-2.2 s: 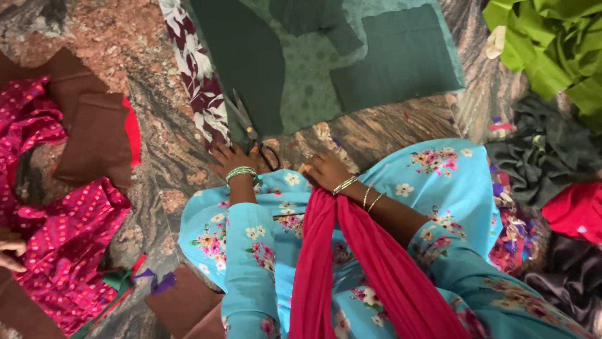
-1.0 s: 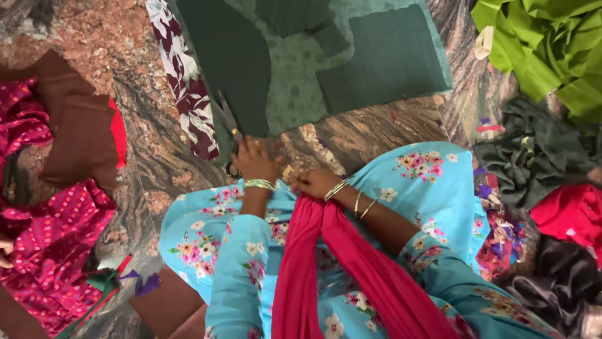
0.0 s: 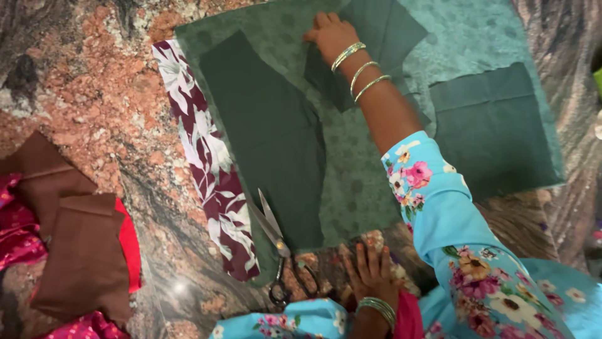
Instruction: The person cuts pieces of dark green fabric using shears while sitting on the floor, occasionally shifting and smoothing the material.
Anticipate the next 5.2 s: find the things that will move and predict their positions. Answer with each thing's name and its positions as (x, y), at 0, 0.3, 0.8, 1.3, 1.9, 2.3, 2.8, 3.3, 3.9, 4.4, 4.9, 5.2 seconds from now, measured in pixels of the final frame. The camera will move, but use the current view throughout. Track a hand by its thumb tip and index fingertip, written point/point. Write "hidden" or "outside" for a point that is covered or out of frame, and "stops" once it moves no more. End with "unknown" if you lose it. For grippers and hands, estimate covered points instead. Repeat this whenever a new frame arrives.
dark green angular bodice fabric piece: (369, 49) (366, 49) (366, 47) (365, 46) (364, 45) (363, 46) (347, 62) (359, 62) (379, 52) (376, 45) stops
right hand: (321, 42)/(305, 40) (315, 42)/(308, 38) (323, 44)/(318, 38) (319, 41)/(314, 38) (326, 39)/(322, 31) (325, 35)/(323, 25) (354, 44)/(353, 39) (376, 112)/(376, 100) (317, 78)/(316, 51) (312, 81)/(311, 47) (357, 47)/(373, 8) (363, 49)/(381, 11)

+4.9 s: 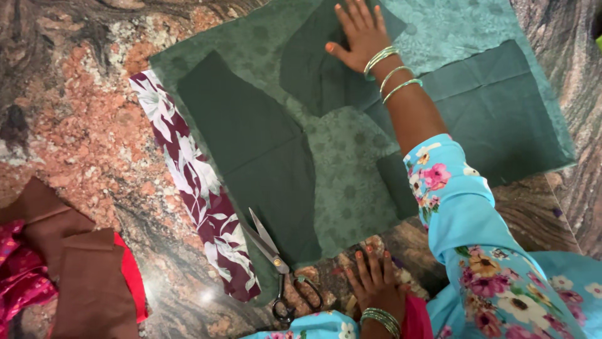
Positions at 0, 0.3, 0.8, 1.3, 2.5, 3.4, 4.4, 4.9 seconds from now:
black-handled shears: (280, 265) (280, 265) (280, 265) (280, 265) (280, 265) (280, 265) (280, 265) (297, 265)
left hand: (409, 286)/(383, 251) (406, 286)/(380, 252) (360, 200)/(332, 176) (326, 113)/(305, 87) (338, 222)/(305, 204) (342, 227)/(309, 210) (298, 282)/(261, 277) (267, 293)/(257, 288)
right hand: (326, 49)/(338, 6) (333, 51)/(348, 7) (337, 106)/(338, 63) (338, 119)/(337, 81) (376, 212)/(380, 176) (385, 217)/(392, 180) (391, 243)/(403, 214) (311, 296)/(314, 282)

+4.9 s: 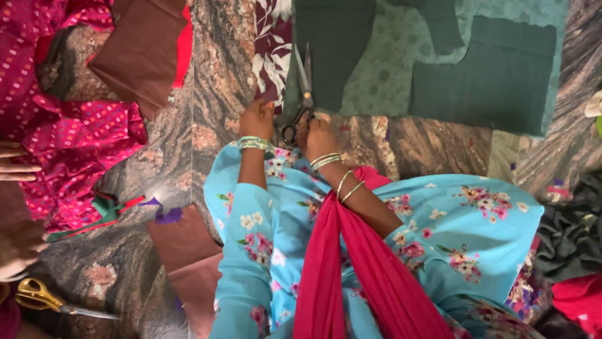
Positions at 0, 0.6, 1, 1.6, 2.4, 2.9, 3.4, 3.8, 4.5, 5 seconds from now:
black-handled shears: (308, 98) (305, 99) (306, 96) (311, 100) (314, 145) (307, 153) (308, 148) (303, 139) (301, 125) (301, 118)
left hand: (271, 104)/(263, 101) (275, 107)/(270, 111) (277, 106)/(270, 109) (279, 113)/(271, 113) (281, 123)/(276, 111) (288, 116)/(284, 111) (288, 122)/(286, 119) (292, 123)/(289, 117) (297, 120)/(286, 111) (297, 120)/(286, 113)
right hand: (302, 133)/(311, 122) (286, 128)/(310, 121) (285, 126)/(312, 118) (296, 125)/(304, 125) (302, 163)/(302, 175) (308, 168)/(312, 184) (307, 163)/(310, 178) (310, 154)/(309, 175) (299, 142)/(301, 165) (300, 135)/(299, 152)

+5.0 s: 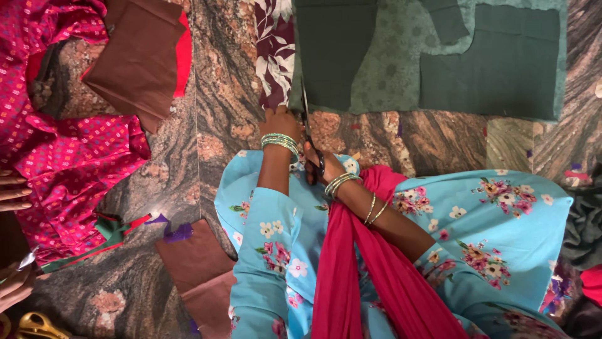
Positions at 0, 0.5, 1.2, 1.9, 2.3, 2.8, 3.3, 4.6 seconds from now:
black-handled shears: (307, 124) (306, 124) (305, 116) (305, 113) (306, 98) (304, 88) (304, 76) (303, 32)
right hand: (308, 144)/(306, 161) (303, 143)/(306, 160) (302, 135)/(307, 159) (301, 128)/(306, 154) (305, 115)/(303, 131) (299, 104)/(299, 129) (298, 87)/(301, 109) (293, 41)/(299, 63)

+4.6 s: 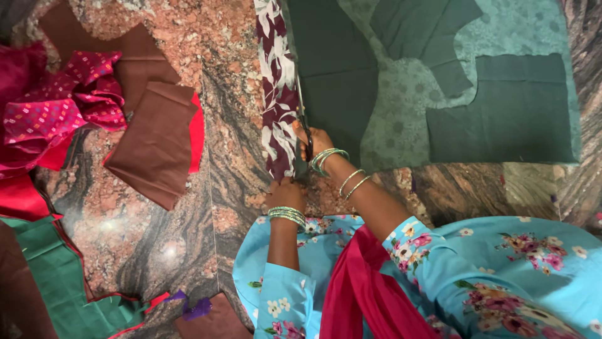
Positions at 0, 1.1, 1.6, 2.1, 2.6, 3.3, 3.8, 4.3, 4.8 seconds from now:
black-handled shears: (303, 113) (298, 79) (296, 66) (294, 55) (292, 42) (288, 28) (288, 25) (288, 20) (352, 195)
left hand: (304, 191)/(296, 191) (294, 118)/(279, 97) (292, 116)/(278, 97) (292, 113)/(278, 95) (292, 112)/(277, 94) (293, 113)/(277, 94) (292, 114)/(277, 95) (290, 116)/(275, 97) (285, 108)/(261, 87)
right hand: (295, 123)/(301, 139) (292, 87)/(296, 112) (288, 74)/(294, 97) (283, 63)/(292, 85) (284, 49)/(291, 73) (276, 32)/(283, 57) (275, 28)/(281, 51) (294, 17)/(287, 44) (359, 228)/(359, 244)

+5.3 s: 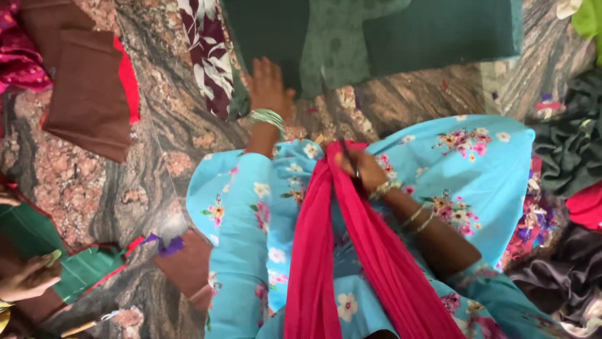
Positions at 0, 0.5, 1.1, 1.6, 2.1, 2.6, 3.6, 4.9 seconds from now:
black-handled shears: (340, 134) (357, 131) (350, 138) (334, 126) (330, 122) (330, 122) (327, 114) (326, 100)
left hand: (293, 91)/(275, 64) (348, 157)/(345, 145) (334, 172)/(328, 163) (319, 119)/(313, 105) (321, 118)/(316, 94) (320, 116)/(306, 83) (318, 116)/(307, 86) (312, 113)/(303, 87)
right hand: (341, 161)/(345, 168) (359, 145)/(355, 164) (347, 147)/(348, 165) (334, 145)/(338, 167) (328, 145)/(330, 163) (329, 147)/(332, 165) (323, 136)/(326, 155) (321, 116)/(319, 135)

